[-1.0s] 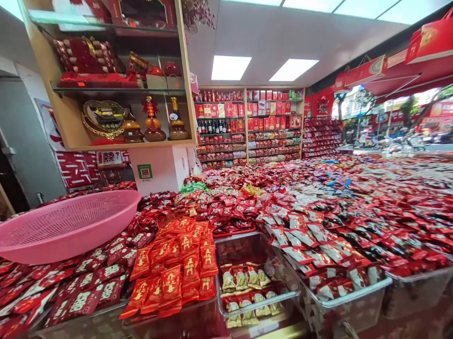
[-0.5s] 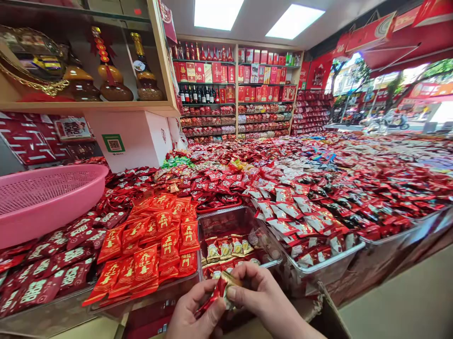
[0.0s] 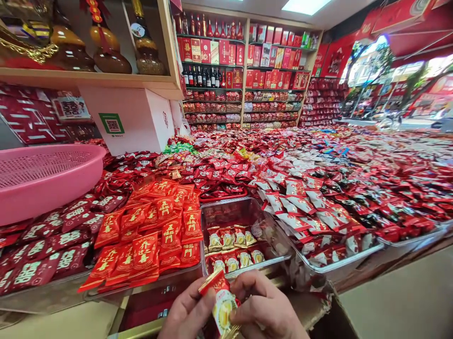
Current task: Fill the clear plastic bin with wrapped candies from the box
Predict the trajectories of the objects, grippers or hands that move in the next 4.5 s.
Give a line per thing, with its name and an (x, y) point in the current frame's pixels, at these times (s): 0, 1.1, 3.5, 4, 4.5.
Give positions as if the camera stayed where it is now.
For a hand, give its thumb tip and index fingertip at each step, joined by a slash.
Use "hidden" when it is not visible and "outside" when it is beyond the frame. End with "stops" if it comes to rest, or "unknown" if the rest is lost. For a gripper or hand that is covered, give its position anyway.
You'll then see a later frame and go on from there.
red and gold wrapped candy: (222, 305) (241, 238) hidden hidden hidden
left hand: (213, 283)/(222, 276) (222, 287)/(227, 284) unknown
right hand: (235, 311)/(232, 294) (251, 250)/(248, 253) outside outside outside

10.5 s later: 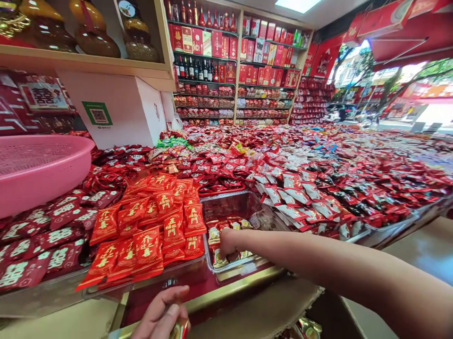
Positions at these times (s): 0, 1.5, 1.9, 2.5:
right hand: (218, 253)/(221, 253) (239, 244)/(232, 237) (233, 239)/(228, 239) outside

